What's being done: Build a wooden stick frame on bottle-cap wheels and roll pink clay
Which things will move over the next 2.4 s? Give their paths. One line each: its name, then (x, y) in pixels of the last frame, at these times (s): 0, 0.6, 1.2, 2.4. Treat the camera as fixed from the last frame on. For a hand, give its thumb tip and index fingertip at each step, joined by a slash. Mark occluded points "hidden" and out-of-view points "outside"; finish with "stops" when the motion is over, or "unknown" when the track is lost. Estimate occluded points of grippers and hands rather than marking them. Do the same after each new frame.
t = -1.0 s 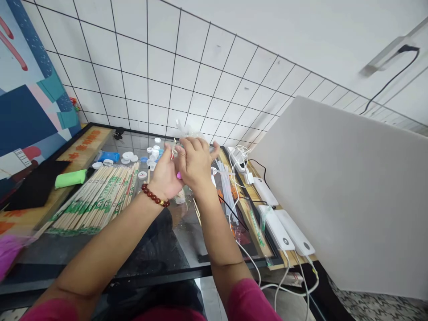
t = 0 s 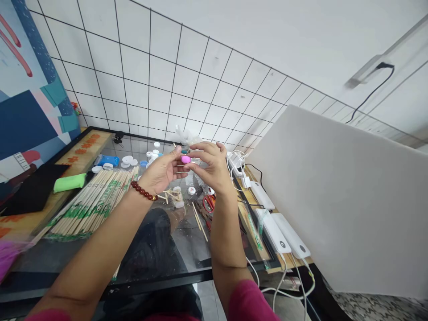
left hand: (186, 146)/(186, 157) (190, 150)/(188, 160) (192, 154)/(186, 159) (188, 154)/(185, 157)
right hand: (184, 163)/(185, 158) (184, 163)/(183, 157) (182, 164)/(182, 156) (178, 161)/(176, 153)

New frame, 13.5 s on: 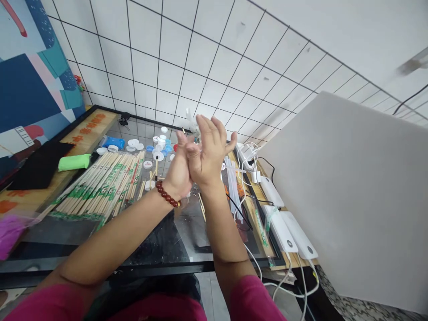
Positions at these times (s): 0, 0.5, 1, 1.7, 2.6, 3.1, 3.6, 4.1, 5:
small pink clay lump: hidden hidden (191, 165) (192, 168) (186, 158) (192, 166) (190, 166) (188, 156) (184, 161)
right hand: (182, 140)/(190, 115) (182, 142)/(193, 113) (191, 136)/(193, 110) (185, 178)/(186, 167) (186, 161)/(182, 155) (193, 135)/(188, 132) (189, 137)/(186, 139) (183, 164)/(183, 155) (185, 159)/(181, 152)

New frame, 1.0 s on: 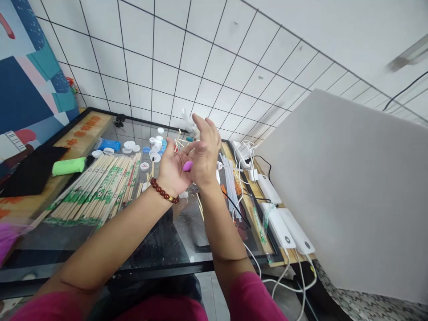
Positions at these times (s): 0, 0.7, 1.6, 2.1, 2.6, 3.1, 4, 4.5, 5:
small pink clay lump: (187, 166) (188, 168) (182, 159) (189, 166) (187, 166) (184, 157) (180, 162) (179, 163) (184, 168)
left hand: (169, 132)/(200, 134) (164, 127)/(193, 131) (176, 133)/(192, 137) unknown
right hand: (186, 137)/(188, 110) (182, 179)/(182, 168) (182, 161)/(178, 156) (188, 135)/(183, 132) (185, 137)/(182, 139) (179, 165)/(179, 156) (181, 160)/(177, 152) (180, 165)/(177, 162) (184, 139)/(180, 134)

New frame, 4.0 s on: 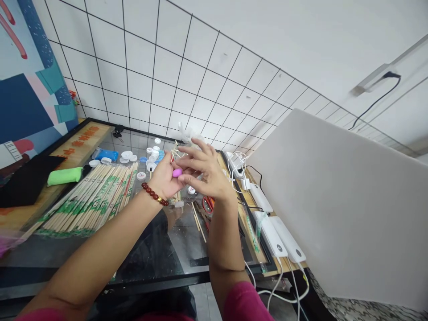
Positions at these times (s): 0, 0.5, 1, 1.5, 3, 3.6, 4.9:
small pink clay lump: (177, 172) (176, 173) (181, 178) hidden (178, 170) (191, 154) (171, 191)
left hand: (169, 150)/(191, 151) (166, 148)/(187, 147) (171, 148)/(194, 145) (165, 149)/(185, 148) (162, 140)/(192, 141) (190, 149)/(192, 153) (172, 195)/(176, 187)
right hand: (178, 171)/(175, 163) (177, 175)/(174, 172) (182, 151)/(178, 146) (174, 154)/(172, 151) (176, 176)/(174, 165) (187, 158)/(186, 151) (171, 198)/(171, 185)

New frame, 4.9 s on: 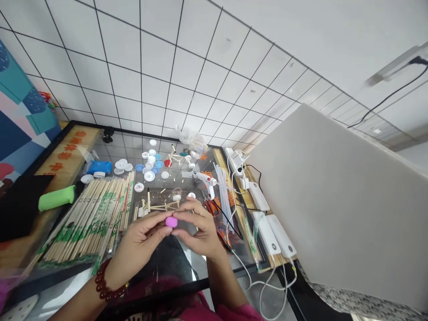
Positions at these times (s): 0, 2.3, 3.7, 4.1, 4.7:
left hand: (172, 227)/(176, 214) (181, 295)/(206, 276) unknown
right hand: (172, 230)/(171, 217) outside/(178, 293) unknown

